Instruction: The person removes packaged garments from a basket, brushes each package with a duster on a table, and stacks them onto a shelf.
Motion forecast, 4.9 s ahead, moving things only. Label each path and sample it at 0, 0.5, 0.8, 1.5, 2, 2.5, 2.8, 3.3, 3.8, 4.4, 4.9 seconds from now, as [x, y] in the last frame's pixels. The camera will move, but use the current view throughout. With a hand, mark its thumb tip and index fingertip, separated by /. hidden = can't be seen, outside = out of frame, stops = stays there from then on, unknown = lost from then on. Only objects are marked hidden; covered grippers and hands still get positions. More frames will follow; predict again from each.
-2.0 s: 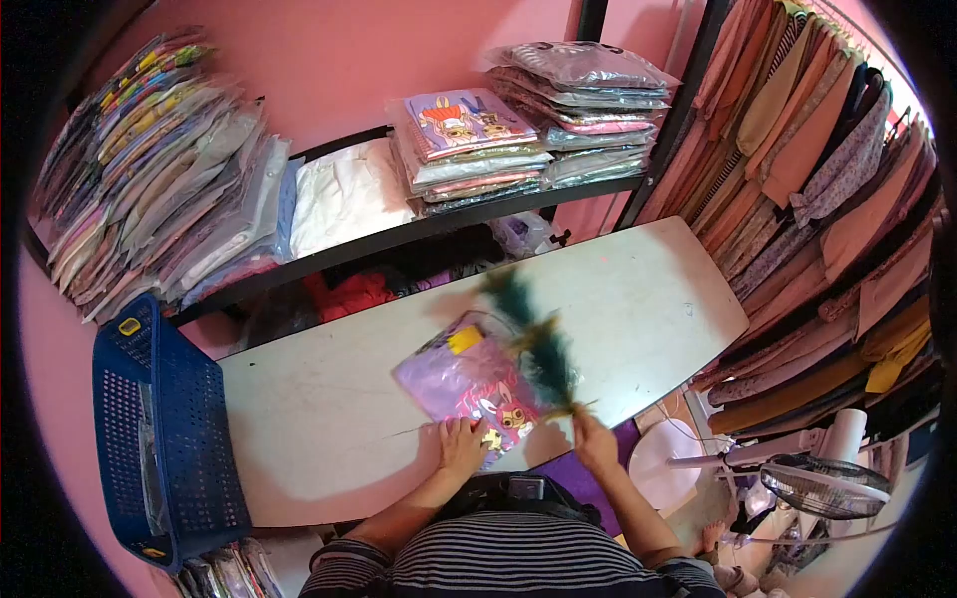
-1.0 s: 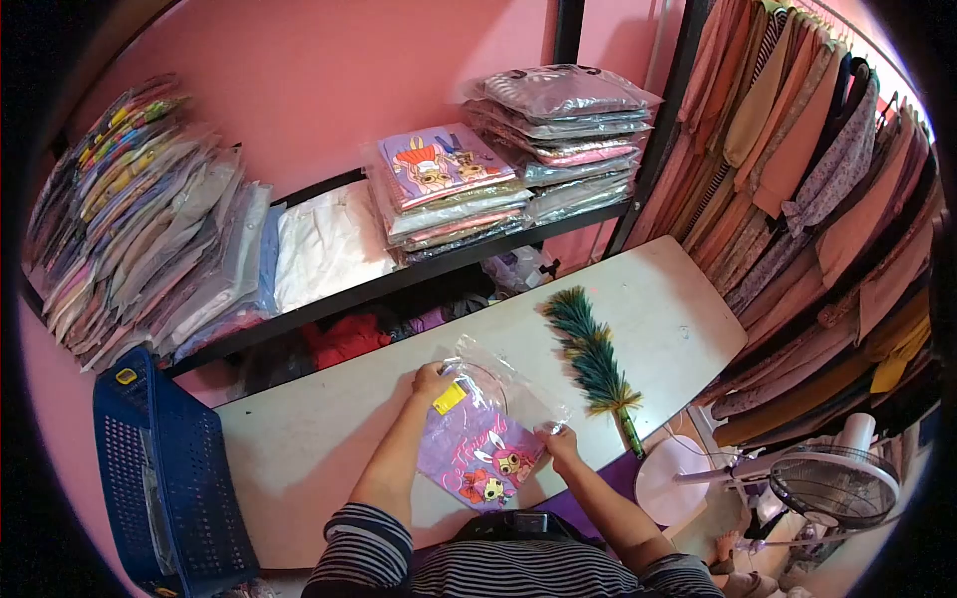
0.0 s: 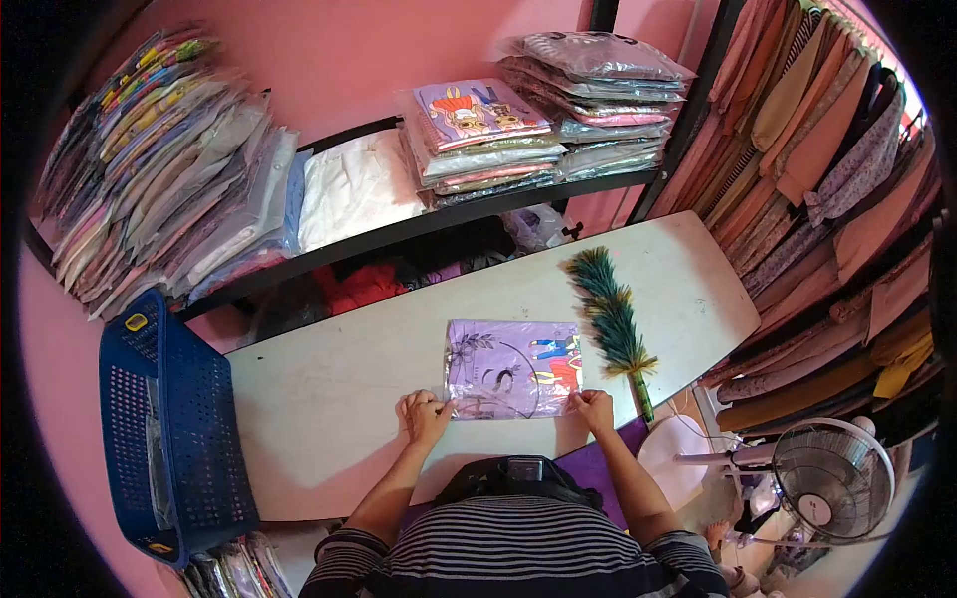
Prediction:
green feather duster: [613, 326] [613, 326] [613, 326] [613, 326] [527, 369] [616, 328] [616, 328] [616, 328] [527, 404] [601, 318] [601, 318]
bagged purple cartoon shirt: [513, 369] [517, 365] [520, 360] [523, 358] [523, 354] [523, 357] [520, 348] [512, 387] [509, 386] [510, 375] [483, 291]
left hand: [455, 406]/[444, 411] [455, 407]/[442, 409] [457, 394]/[443, 400] [463, 406]/[469, 390] [462, 404]/[459, 377] [462, 400]/[463, 378] [456, 368]/[451, 364] [448, 352]/[437, 344] [447, 361]/[437, 349] [474, 345]/[473, 333] [427, 329]/[380, 316]
right hand: [571, 394]/[575, 402] [576, 389]/[584, 400] [583, 385]/[593, 376] [583, 393]/[583, 374] [584, 428]/[587, 418] [601, 398]/[624, 369] [576, 388]/[581, 378] [579, 345]/[595, 323] [590, 441]/[583, 424] [550, 355]/[563, 314] [554, 259]/[553, 256]

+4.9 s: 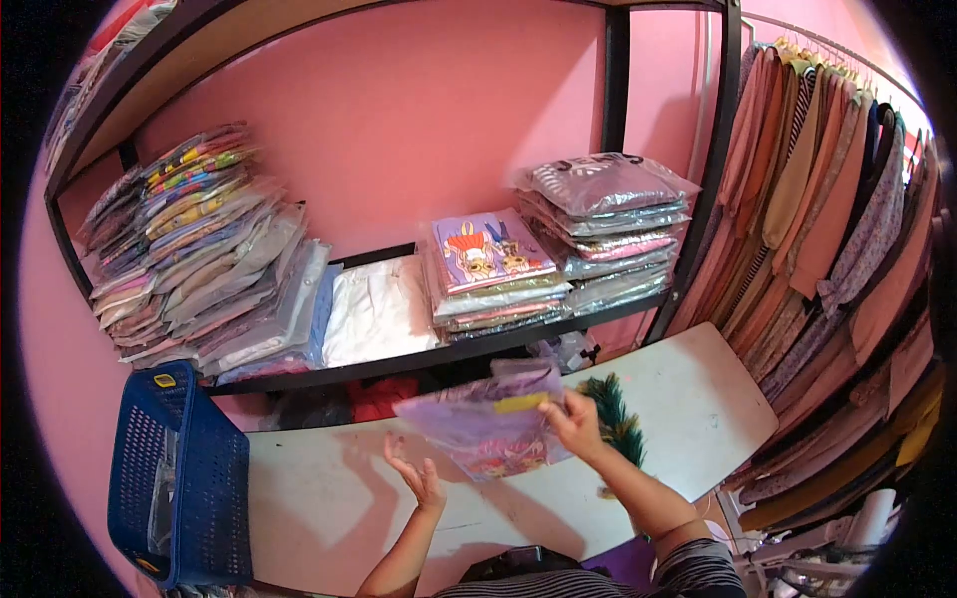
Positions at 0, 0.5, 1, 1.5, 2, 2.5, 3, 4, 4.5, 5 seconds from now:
bagged purple cartoon shirt: [481, 426] [470, 230] [477, 251] [478, 258] [475, 250] [483, 242] stops
left hand: [424, 457]/[385, 440] [426, 267]/[426, 264] [452, 263]/[447, 259] [451, 266]/[427, 256] [436, 304]/[415, 287] unknown
right hand: [541, 406]/[542, 401] [509, 163]/[517, 161] [497, 193]/[509, 178] [477, 220]/[497, 198] [501, 253]/[507, 233] unknown

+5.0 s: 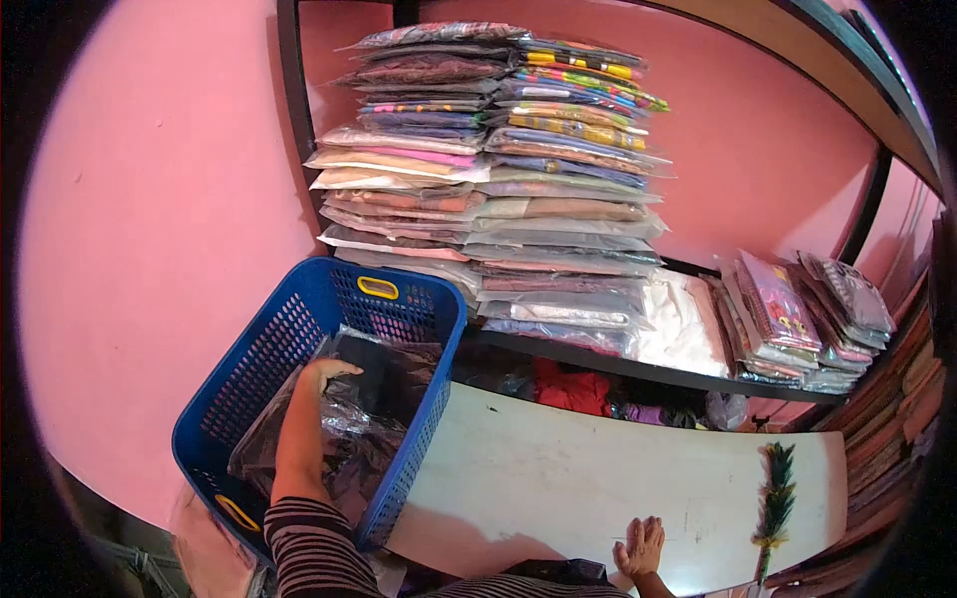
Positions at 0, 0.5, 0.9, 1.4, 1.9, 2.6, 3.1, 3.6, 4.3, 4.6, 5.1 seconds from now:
green feather duster: [775, 508] [775, 508] [775, 508] [775, 508] [775, 508] [775, 508] [775, 508] [775, 508] [775, 508] [771, 507] [715, 508]
bagged small black garment: [356, 383] [373, 302] [639, 439] [711, 493] [701, 499] [707, 509] [711, 510] [706, 511] [691, 512] [708, 510] [710, 512]
left hand: [360, 374]/[350, 371] [339, 311]/[332, 284] [598, 459]/[565, 412] [688, 540]/[676, 540] [651, 518]/[640, 517] [666, 536]/[653, 532] [673, 515]/[663, 517] [676, 472]/[671, 470] [658, 462]/[649, 465] [672, 518]/[656, 518] [667, 535]/[658, 536]
right hand: [616, 546]/[638, 523] [620, 547]/[642, 522] [684, 535]/[669, 508] [755, 483]/[767, 468] [720, 528]/[726, 522] [746, 521]/[743, 526] [756, 507]/[753, 515] [749, 480]/[747, 486] [754, 493]/[768, 473] [766, 551]/[781, 541] [752, 553]/[755, 551]

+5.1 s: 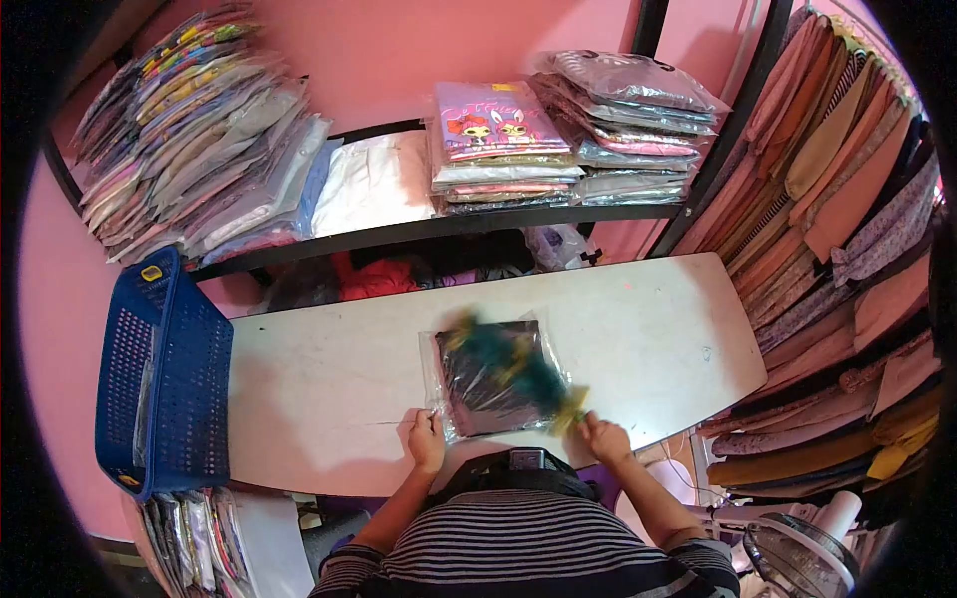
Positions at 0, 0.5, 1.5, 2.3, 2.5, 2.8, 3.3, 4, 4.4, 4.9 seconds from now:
green feather duster: [523, 371] [569, 351] [636, 342] [502, 364] [602, 331] [620, 341] [620, 339] [534, 345] [597, 325] [597, 325]
bagged small black garment: [493, 380] [493, 379] [500, 341] [504, 353] [498, 351] [501, 355] [527, 307] [482, 369] [489, 360] [473, 374]
left hand: [437, 414]/[431, 416] [434, 414]/[429, 415] [486, 370]/[472, 346] [468, 402]/[470, 384] [464, 390]/[461, 371] [468, 356]/[443, 350] [490, 352]/[472, 338] [472, 441]/[482, 404] [479, 431]/[483, 406] [415, 383]/[416, 361]
right hand: [581, 427]/[592, 423] [602, 411]/[612, 410] [639, 399]/[640, 407] [555, 416]/[568, 410] [610, 391]/[616, 397] [625, 397]/[629, 405] [625, 396]/[628, 405] [579, 402]/[590, 396] [587, 369]/[597, 348] [528, 428]/[511, 423]

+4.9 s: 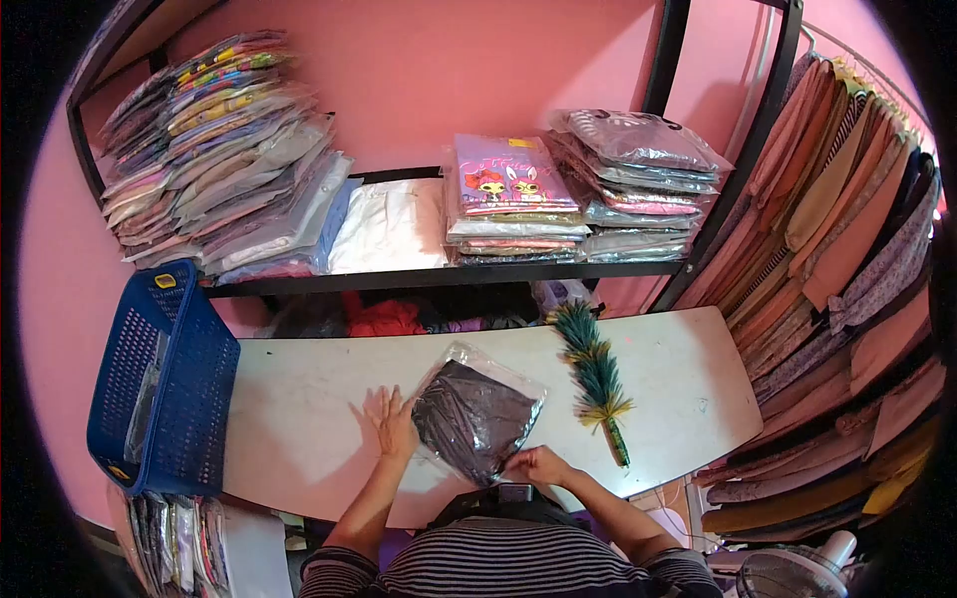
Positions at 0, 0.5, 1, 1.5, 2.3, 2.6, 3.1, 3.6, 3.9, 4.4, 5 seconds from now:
green feather duster: [597, 377] [597, 377] [588, 371] [521, 390] [590, 386] stops
bagged small black garment: [474, 417] [468, 422] [464, 421] [465, 422] [460, 416] [464, 368] [503, 141] [512, 162] stops
left hand: [417, 421]/[420, 401] [424, 432]/[410, 399] [433, 456]/[406, 430] [432, 455]/[403, 431] [441, 452]/[434, 439] [435, 414]/[425, 393] [467, 162]/[460, 153] [463, 176]/[435, 169] [461, 178]/[430, 169] [414, 321]/[398, 303] [385, 482]/[381, 471]
right hand: [524, 472]/[507, 466] [531, 447]/[529, 423] [593, 425]/[601, 409] [563, 449]/[556, 424] [507, 432]/[511, 423] [530, 396]/[531, 376] [556, 166]/[567, 161] [568, 180]/[588, 162] [567, 184]/[588, 171] [570, 355]/[583, 331] [511, 461]/[511, 451]

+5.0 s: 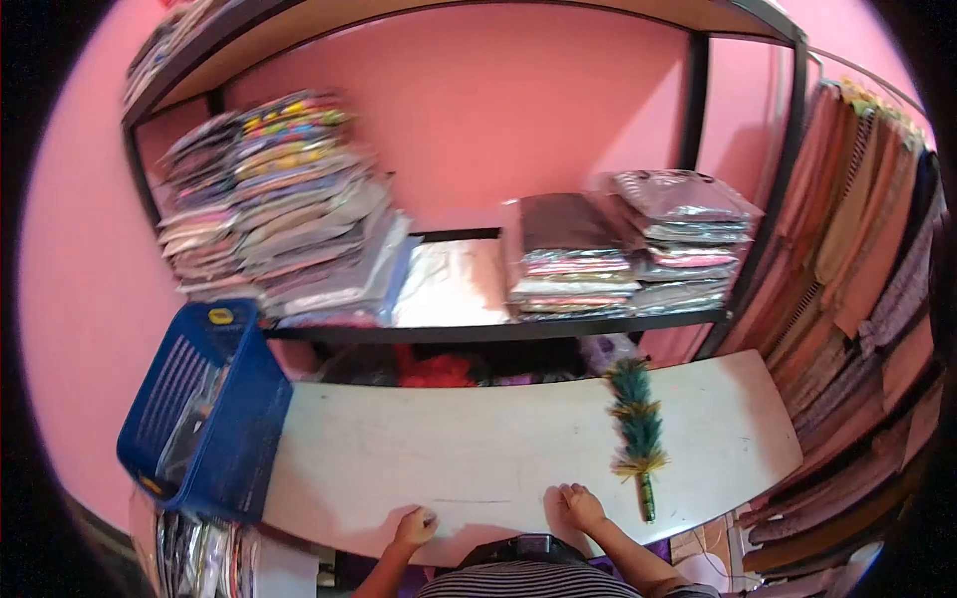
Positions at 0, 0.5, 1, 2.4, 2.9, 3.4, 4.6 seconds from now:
bagged dark JEANS shirt: hidden [179, 451] [179, 451] [172, 440] [181, 412] [114, 324] [512, 474]
left hand: [437, 523]/[433, 513] [239, 465]/[237, 452] [206, 460]/[193, 454] [222, 463]/[229, 441] [169, 412]/[171, 401] [83, 321]/[83, 302] [471, 489]/[454, 479]
right hand: [563, 504]/[563, 495] [445, 513]/[461, 481] [426, 505]/[447, 482] [426, 505]/[445, 481] [426, 505]/[444, 481] [407, 482]/[434, 456] [565, 486]/[577, 485]

